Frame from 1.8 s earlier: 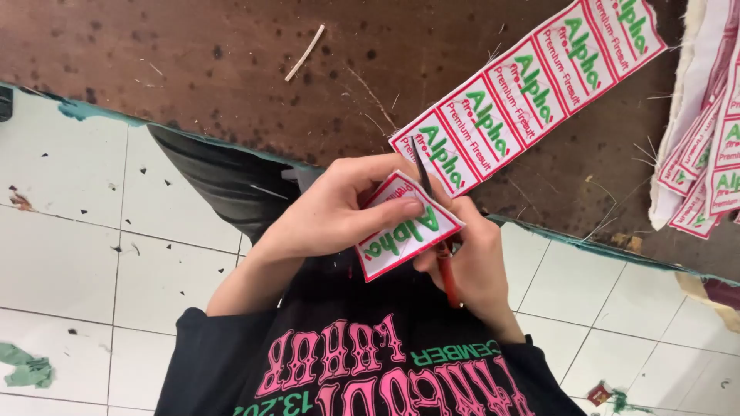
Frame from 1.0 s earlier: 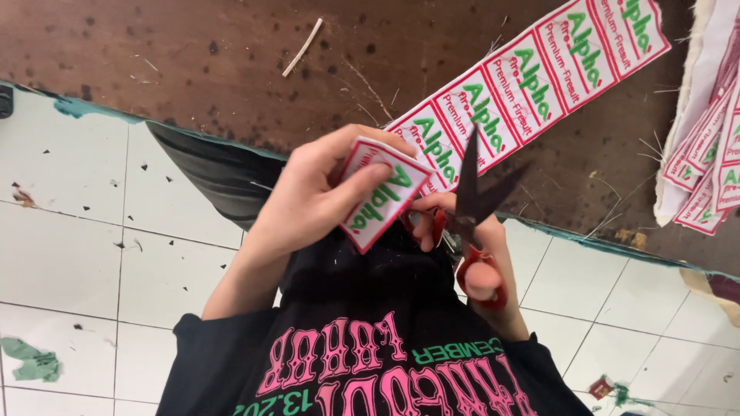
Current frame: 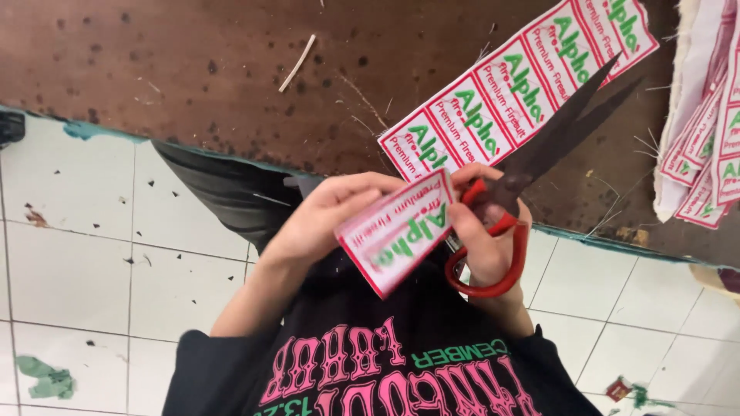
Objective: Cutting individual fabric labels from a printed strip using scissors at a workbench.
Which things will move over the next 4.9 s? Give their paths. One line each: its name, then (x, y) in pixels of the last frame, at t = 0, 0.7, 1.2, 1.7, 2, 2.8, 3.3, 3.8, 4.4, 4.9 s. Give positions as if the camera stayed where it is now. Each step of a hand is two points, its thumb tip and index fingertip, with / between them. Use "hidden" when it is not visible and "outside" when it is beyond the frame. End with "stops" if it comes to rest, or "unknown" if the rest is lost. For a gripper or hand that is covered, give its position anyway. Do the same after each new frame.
red-handled scissors: (505, 191) (459, 226) (441, 219) (439, 219) (438, 218) (432, 216) (430, 212) (430, 211) (433, 217) (432, 221)
single Alpha fabric label: (399, 231) (350, 164) (353, 163) (353, 167) (351, 167) (346, 172) (350, 175) (360, 172) (370, 189) (374, 198)
left hand: (381, 191)/(411, 188) (397, 163)/(418, 186) (402, 164)/(412, 193) (404, 161)/(409, 204) (413, 162)/(410, 204) (411, 162)/(411, 199) (412, 167)/(415, 202) (427, 158)/(429, 193) (431, 170)/(433, 202) (428, 175)/(433, 205)
right hand: (450, 207)/(455, 184) (482, 291)/(421, 218) (450, 278)/(414, 222) (453, 275)/(411, 223) (454, 276)/(410, 225) (444, 274)/(410, 227) (441, 270)/(404, 226) (437, 278)/(396, 223) (446, 283)/(403, 226) (442, 291)/(404, 234)

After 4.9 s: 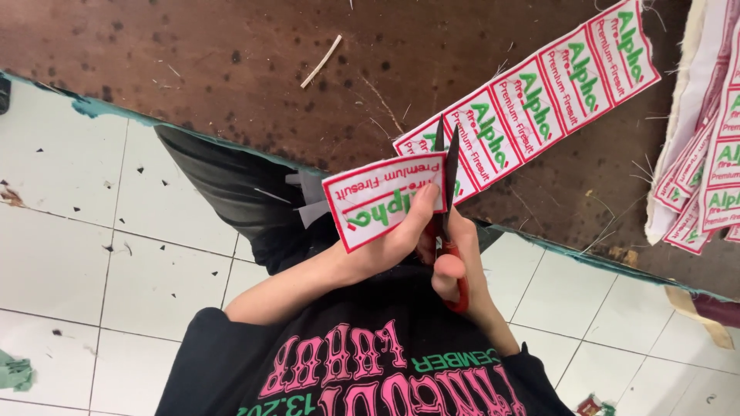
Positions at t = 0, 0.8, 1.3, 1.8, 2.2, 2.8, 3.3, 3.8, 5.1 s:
single Alpha fabric label: (385, 200) (363, 140) (386, 143) (390, 142) (386, 143) (397, 154) (402, 158) (402, 165) (416, 205)
left hand: (441, 181)/(443, 210) (403, 164)/(409, 189) (428, 176)/(426, 178) (428, 179)/(430, 172) (426, 178)/(428, 176) (434, 200)/(437, 186) (427, 189)/(435, 171) (427, 188)/(430, 173) (436, 204)/(434, 211)
right hand: (453, 294)/(410, 238) (469, 294)/(413, 227) (460, 296)/(417, 234) (474, 304)/(418, 240) (471, 297)/(417, 246) (462, 292)/(417, 248) (452, 297)/(415, 239) (446, 281)/(418, 240) (450, 284)/(414, 243)

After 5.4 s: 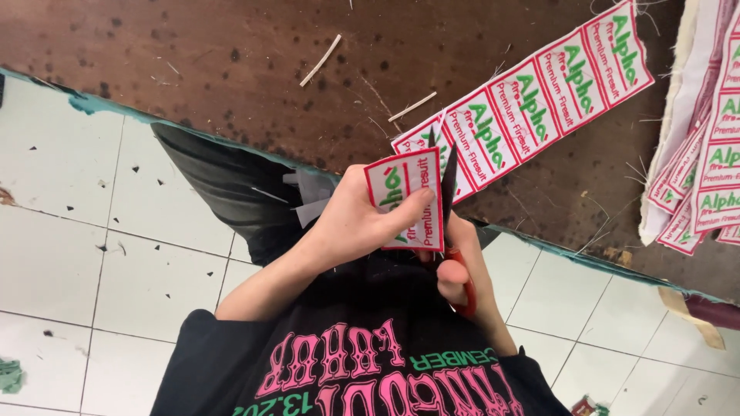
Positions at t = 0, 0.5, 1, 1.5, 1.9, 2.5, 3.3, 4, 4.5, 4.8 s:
red-handled scissors: (446, 220) (446, 220) (467, 216) (471, 222) (466, 256) (493, 267) (474, 246) (459, 237) (458, 234) (454, 229)
single Alpha fabric label: (407, 200) (411, 209) (399, 178) (386, 114) hidden hidden hidden hidden hidden hidden
strip of Alpha fabric labels: (526, 109) (526, 109) (526, 109) (526, 109) (526, 109) (609, 100) (604, 94) (581, 105) (572, 100) (563, 97)
left hand: (430, 199)/(428, 208) (427, 209)/(428, 209) (415, 171)/(426, 175) (408, 110)/(388, 92) unknown
right hand: (461, 293)/(411, 243) (458, 281)/(403, 219) (445, 222)/(426, 214) (443, 230)/(427, 234) (445, 254)/(428, 261) (522, 289)/(468, 291) (488, 297)/(438, 248) (478, 285)/(426, 243) (483, 275)/(425, 247) (479, 278)/(420, 239)

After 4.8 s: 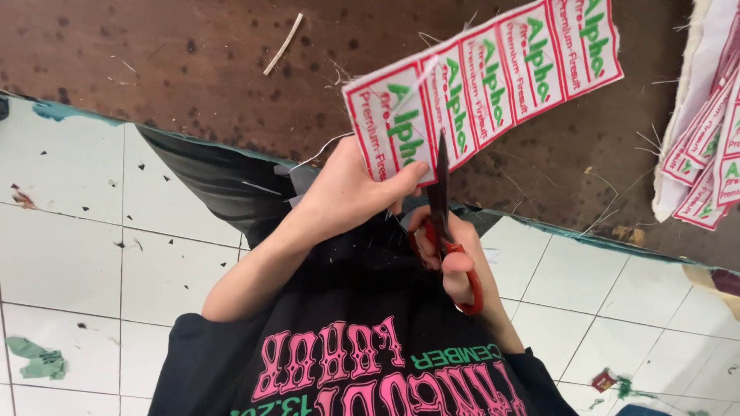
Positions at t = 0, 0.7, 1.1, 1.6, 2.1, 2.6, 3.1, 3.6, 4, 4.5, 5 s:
red-handled scissors: (439, 220) (439, 215) (439, 214) (438, 214) (437, 212) (437, 212) (430, 217) (433, 212) (432, 211) (435, 200) (436, 202)
strip of Alpha fabric labels: (486, 83) (482, 88) (481, 91) (477, 105) (474, 97) (477, 103) (468, 109) (469, 107) (469, 100) (478, 114) (480, 127)
left hand: (423, 168)/(419, 176) (422, 142)/(423, 142) (422, 150)/(426, 153) (423, 164)/(428, 160) (411, 136)/(413, 138) (414, 137)/(413, 132) (409, 132)/(405, 131) (411, 138)/(403, 140) (411, 138)/(405, 138) (415, 144)/(407, 145) (418, 149)/(407, 151)
right hand: (462, 273)/(408, 230) (446, 262)/(407, 224) (453, 260)/(407, 226) (458, 259)/(402, 225) (449, 270)/(399, 223) (448, 264)/(400, 225) (463, 269)/(393, 223) (450, 258)/(397, 223) (450, 263)/(395, 220) (442, 252)/(416, 235) (447, 246)/(418, 241)

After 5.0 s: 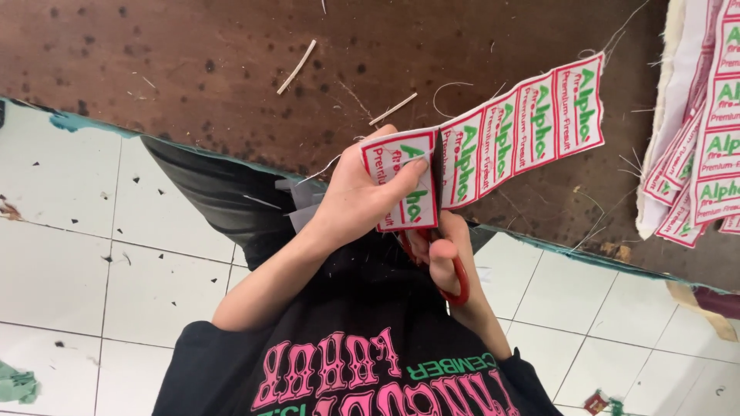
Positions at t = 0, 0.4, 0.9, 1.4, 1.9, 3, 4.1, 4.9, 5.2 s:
red-handled scissors: (438, 216) (431, 226) (431, 229) (432, 229) (424, 231) (428, 224) (428, 219) (426, 210) (423, 214)
strip of Alpha fabric labels: (495, 143) (484, 136) (484, 142) (488, 145) (471, 134) (483, 137) (497, 137) (499, 135) (498, 131)
left hand: (422, 165)/(412, 168) (415, 162)/(405, 164) (415, 172)/(403, 175) (418, 179)/(408, 181) (405, 151)/(402, 154) (401, 153)/(392, 170) (409, 164)/(398, 179) (406, 161)/(393, 175) (405, 161)/(392, 176)
right hand: (450, 257)/(419, 254) (467, 282)/(399, 249) (456, 282)/(412, 262) (455, 279)/(413, 266) (447, 285)/(400, 262) (434, 270)/(411, 255) (443, 272)/(413, 259) (447, 246)/(415, 252) (453, 264)/(401, 251)

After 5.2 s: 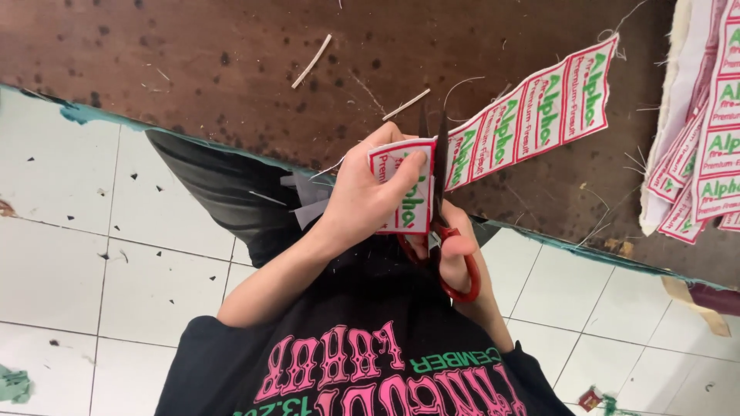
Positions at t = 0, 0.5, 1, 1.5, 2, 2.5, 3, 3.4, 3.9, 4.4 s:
red-handled scissors: (438, 208) (440, 205) (465, 220) (508, 203) (463, 209) (441, 227) (435, 223) (433, 219) (438, 211) (444, 208)
single Alpha fabric label: hidden (404, 188) (386, 236) (434, 214) (386, 202) (358, 170) (356, 174) (355, 172) (377, 172) (389, 180)
left hand: (420, 156)/(407, 171) (423, 161)/(410, 173) (419, 232)/(408, 216) (378, 174)/(397, 131) (448, 227)/(456, 209) (443, 171)/(429, 157) (430, 178)/(416, 166) (436, 177)/(428, 147) (444, 168)/(440, 144) (452, 167)/(454, 149)
right hand: (472, 256)/(414, 245) (480, 237)/(418, 245) (433, 240)/(428, 224) (475, 214)/(467, 201) (479, 225)/(426, 227) (459, 289)/(402, 225) (455, 283)/(407, 231) (453, 269)/(407, 234) (462, 257)/(413, 235) (453, 270)/(416, 236)

